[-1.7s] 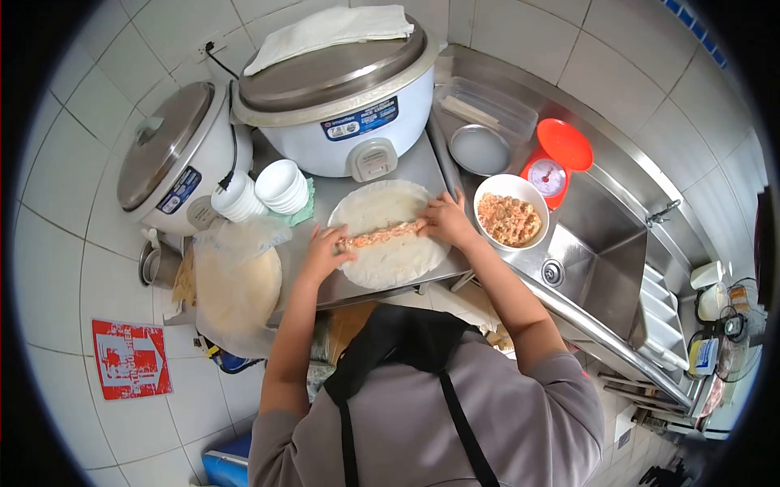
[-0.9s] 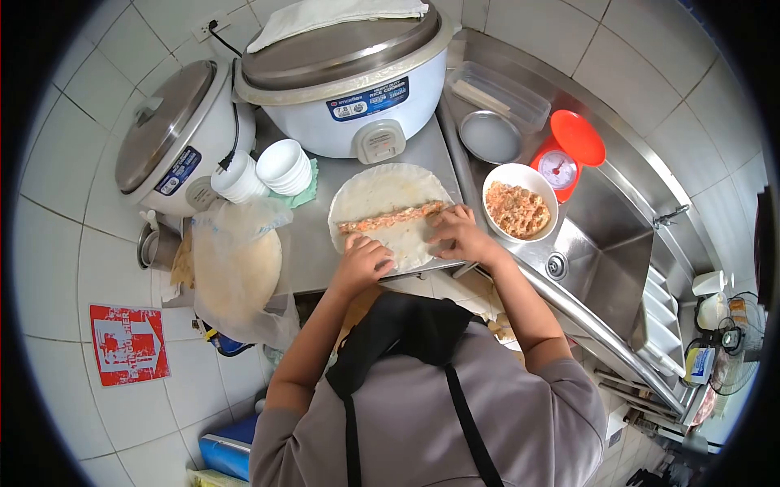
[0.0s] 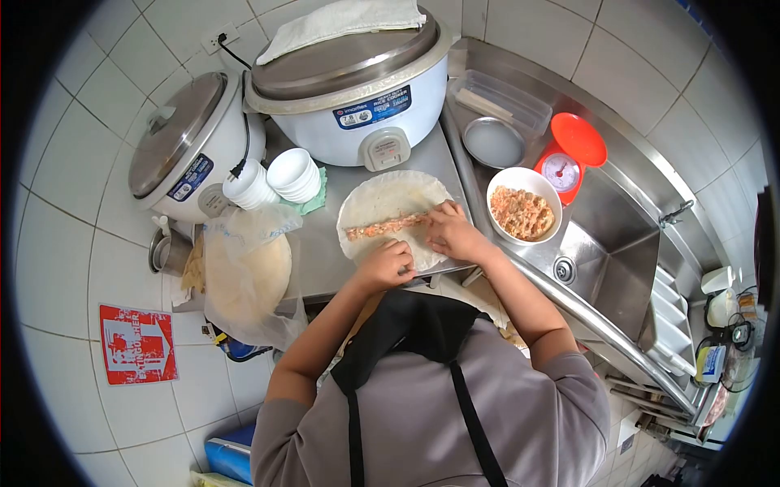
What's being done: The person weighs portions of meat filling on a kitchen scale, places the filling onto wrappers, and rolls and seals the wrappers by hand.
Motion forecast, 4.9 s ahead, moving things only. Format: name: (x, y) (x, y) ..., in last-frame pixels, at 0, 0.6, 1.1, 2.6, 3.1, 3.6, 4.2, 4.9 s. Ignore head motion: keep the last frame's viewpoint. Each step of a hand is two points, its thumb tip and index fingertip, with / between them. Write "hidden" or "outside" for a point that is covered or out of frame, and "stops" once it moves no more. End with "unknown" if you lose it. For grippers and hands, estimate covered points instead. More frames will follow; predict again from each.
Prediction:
round wrapper with meat filling: (392, 223) (393, 207) (396, 196) (397, 208) (399, 210) (396, 218) (395, 227) (391, 219)
left hand: (412, 272)/(407, 266) (372, 216)/(363, 207) (368, 185)/(360, 187) (387, 182)/(395, 189) (395, 197)/(395, 189) (379, 247)/(371, 232) (366, 255)/(360, 244) (393, 238)/(390, 224)
right hand: (435, 251)/(429, 241) (423, 191)/(421, 190) (374, 217)/(374, 211) (402, 232)/(398, 219) (415, 227)/(412, 214) (435, 225)/(431, 212) (433, 232)/(434, 219) (418, 220)/(416, 217)

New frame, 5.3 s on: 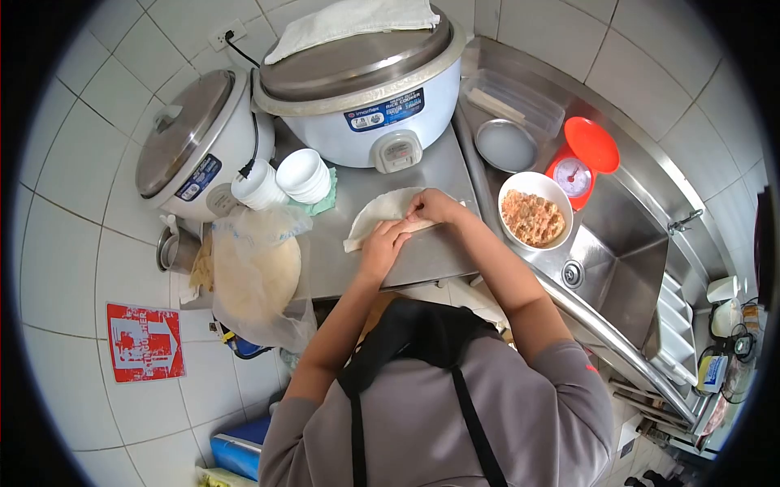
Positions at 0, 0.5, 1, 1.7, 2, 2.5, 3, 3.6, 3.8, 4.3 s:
left hand: (409, 235)/(406, 222) (405, 223)/(402, 211) (384, 234)/(381, 221) (368, 244)/(359, 231) (368, 244)/(358, 231) (369, 245)/(356, 231) (365, 243)/(333, 218) (372, 247)/(350, 223) (398, 243)/(394, 228) (399, 234)/(398, 219)
right hand: (412, 220)/(410, 215) (408, 216)/(405, 208) (416, 225)/(408, 214) (502, 144)/(509, 157) (386, 215)/(397, 211) (368, 230)/(387, 209) (350, 244)/(364, 231) (419, 211)/(434, 204) (427, 210)/(440, 207) (426, 216)/(430, 211)

